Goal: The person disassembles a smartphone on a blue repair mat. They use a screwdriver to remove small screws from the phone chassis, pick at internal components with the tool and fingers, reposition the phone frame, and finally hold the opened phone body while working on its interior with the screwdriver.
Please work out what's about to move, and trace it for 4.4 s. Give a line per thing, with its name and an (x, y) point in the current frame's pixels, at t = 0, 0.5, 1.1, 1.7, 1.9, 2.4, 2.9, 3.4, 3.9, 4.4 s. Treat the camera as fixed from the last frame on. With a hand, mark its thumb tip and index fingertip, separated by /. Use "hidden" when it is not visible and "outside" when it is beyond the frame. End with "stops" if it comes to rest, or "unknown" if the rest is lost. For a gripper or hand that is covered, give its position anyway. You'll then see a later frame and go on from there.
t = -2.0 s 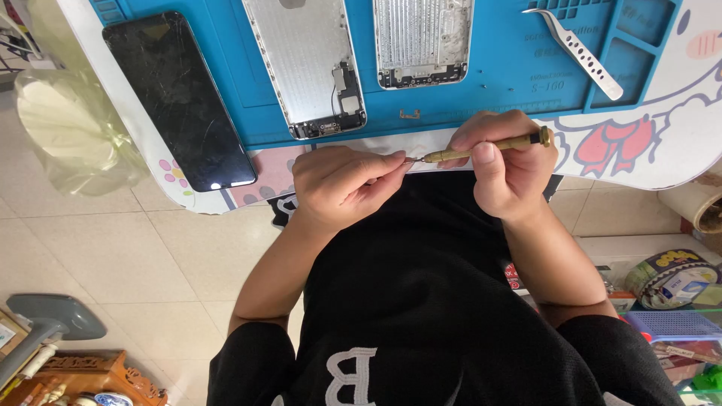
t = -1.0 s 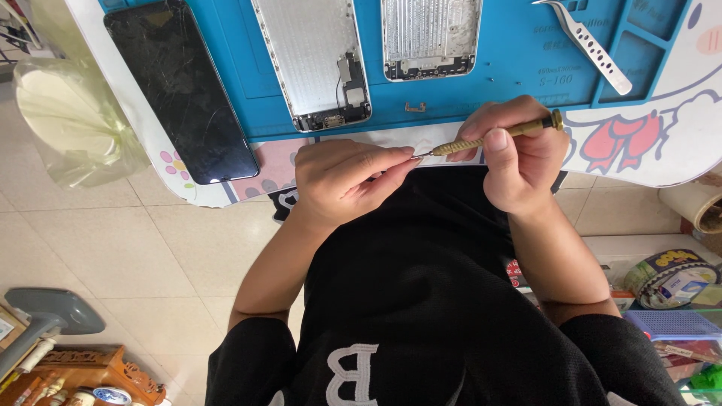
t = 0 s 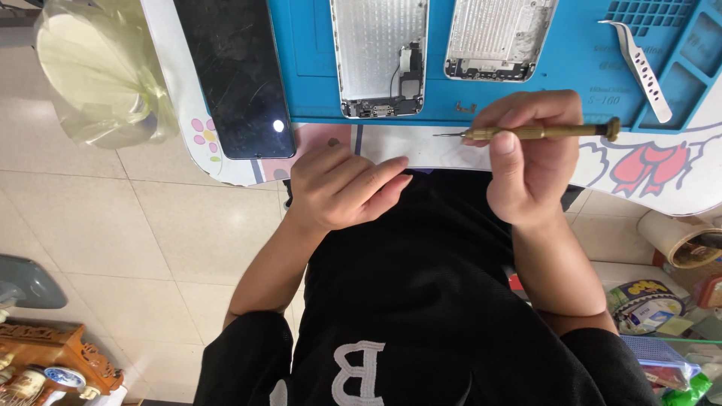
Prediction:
gold precision screwdriver: (530, 132) (463, 121) (452, 125) (410, 147) (405, 149) (416, 148) hidden hidden hidden hidden
left hand: (404, 173)/(399, 160) (395, 142)/(401, 133) (390, 146)/(403, 131) (388, 155)/(368, 135) (400, 136)/(382, 126) (401, 116)/(392, 105) (398, 126)/(387, 122) (378, 140)/(371, 81) (377, 132)/(376, 80) (378, 134)/(377, 79)
right hand: (498, 130)/(518, 115) (419, 112)/(432, 101) (405, 112)/(422, 103) (371, 133)/(404, 116) (388, 125)/(404, 113) (426, 153)/(392, 111) (409, 146)/(414, 136) (407, 137)/(440, 110) (432, 126)/(435, 118) (405, 132)/(448, 130)

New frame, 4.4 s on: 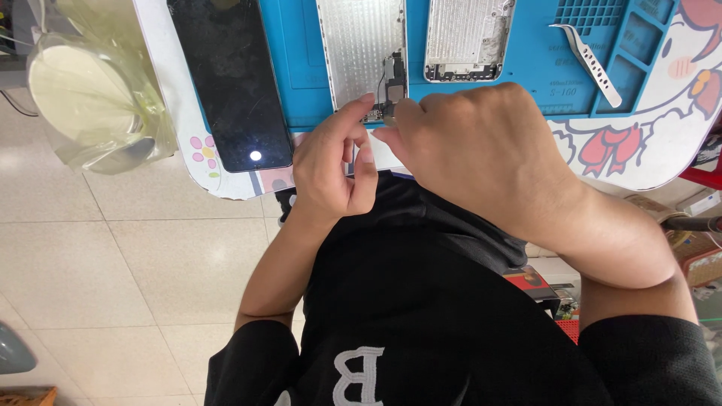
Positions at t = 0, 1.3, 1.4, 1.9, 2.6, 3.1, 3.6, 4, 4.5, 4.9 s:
gold precision screwdriver: hidden (420, 126) (459, 123) (590, 95) (576, 111) (565, 118) stops
left hand: (367, 145)/(363, 96) (371, 141)/(365, 99) (371, 144)/(365, 100) (470, 128)/(488, 106) (502, 123)/(498, 95) (500, 121)/(495, 101) (499, 122)/(494, 103) (499, 125)/(493, 109) (500, 122)/(496, 99) (497, 120)/(493, 107)
right hand: (392, 142)/(429, 136) (403, 134)/(421, 124) (444, 126)/(462, 115) (594, 86)/(587, 88) (577, 105)/(577, 100) (556, 115)/(559, 107) stops

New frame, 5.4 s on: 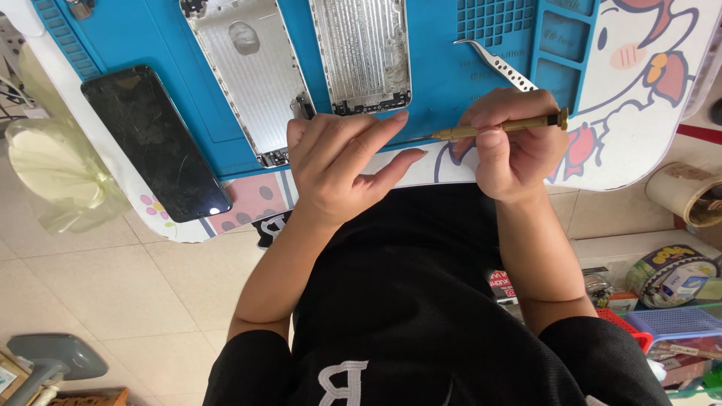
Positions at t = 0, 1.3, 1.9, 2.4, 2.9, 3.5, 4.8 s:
gold precision screwdriver: (491, 129) (337, 158) (329, 168) (319, 180) (286, 196) hidden hidden
left hand: (422, 154)/(400, 118) (307, 189)/(308, 180) (307, 190)/(310, 181) (307, 189)/(309, 180) (278, 163)/(270, 160) (297, 171)/(263, 155) (303, 172)/(255, 149)
right hand: (486, 130)/(493, 115) (311, 155)/(325, 146) (296, 168)/(314, 153) (287, 178)/(302, 162) (281, 191)/(275, 178) (279, 193)/(254, 173) (275, 177)/(300, 172)

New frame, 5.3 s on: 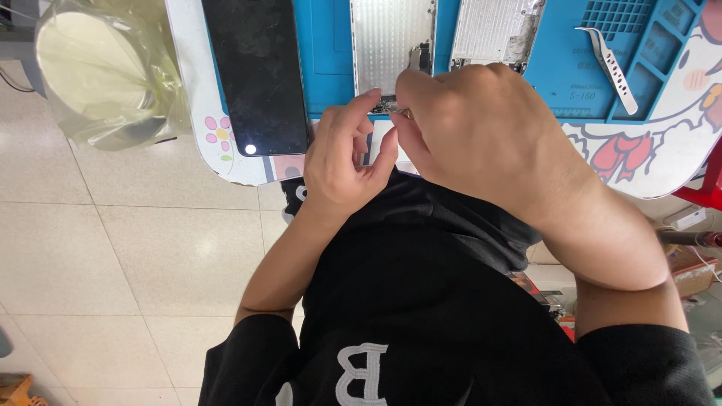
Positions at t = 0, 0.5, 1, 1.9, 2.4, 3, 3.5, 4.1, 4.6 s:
gold precision screwdriver: hidden (626, 104) (600, 96) (611, 67) (668, 63) (565, 85) (511, 102) (514, 98) (516, 92)
small metal bracket: hidden (478, 104) (492, 114) (519, 133) (509, 168) (507, 146) (512, 145) (512, 145) (496, 143)
left hand: (395, 128)/(373, 90) (432, 139)/(427, 125) (480, 108)/(472, 103) (505, 140)/(502, 128) (494, 168)/(493, 162) (490, 144)/(497, 139) (508, 152)/(521, 135) (497, 151)/(517, 142) (489, 144)/(505, 130)
right hand: (395, 118)/(419, 111) (693, 101)/(630, 100) (658, 105)/(620, 97) (635, 91)/(639, 73) (619, 102)/(596, 98) (535, 141)/(522, 124) (497, 158)/(499, 140) (498, 154)/(502, 138) (490, 149)/(499, 130)

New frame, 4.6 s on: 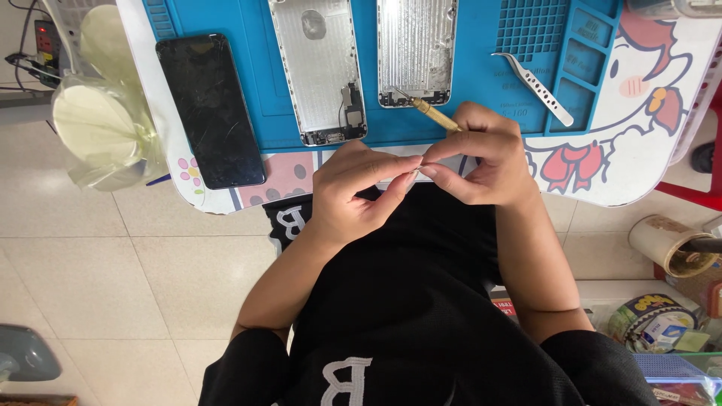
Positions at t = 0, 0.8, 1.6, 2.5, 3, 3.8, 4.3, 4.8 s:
gold precision screwdriver: (441, 118) (426, 125) (352, 82) (334, 82) (364, 95) (360, 115) stops
small metal bracket: (419, 168) (407, 169) (340, 133) (332, 131) (339, 135) stops
left hand: (411, 169)/(414, 158) (398, 173)/(392, 169) (323, 158)/(316, 142) (326, 150)/(325, 134) (325, 147)/(326, 126) (331, 147)/(332, 132) stops
right hand: (427, 171)/(431, 154) (415, 171)/(419, 162) (350, 138)/(352, 127) (339, 135)/(341, 130) (353, 139)/(352, 126) (354, 145)/(342, 131) stops

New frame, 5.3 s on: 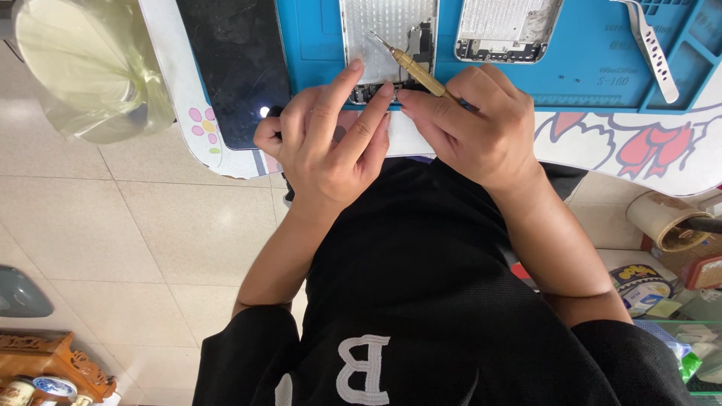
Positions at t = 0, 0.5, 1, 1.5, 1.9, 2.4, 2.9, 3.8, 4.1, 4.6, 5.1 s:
gold precision screwdriver: (420, 74) (495, 76) (672, 109) (634, 97) (617, 110) (614, 107) (626, 108) (629, 113) stops
left hand: (389, 110)/(387, 88) (396, 120)/(383, 80) (506, 117)/(531, 94) (509, 111)/(529, 94) (538, 140)/(551, 103) (533, 128)/(541, 110) (532, 133)/(530, 113) (537, 132)/(533, 110) stops
right hand: (410, 106)/(407, 95) (498, 109)/(490, 97) (715, 123)/(645, 122) (659, 93)/(606, 106) (662, 107)/(605, 113) (656, 104)/(600, 108) (689, 111)/(624, 107) (647, 117)/(613, 104) (643, 121)/(608, 104) (636, 127)/(610, 108) (638, 124)/(609, 106)

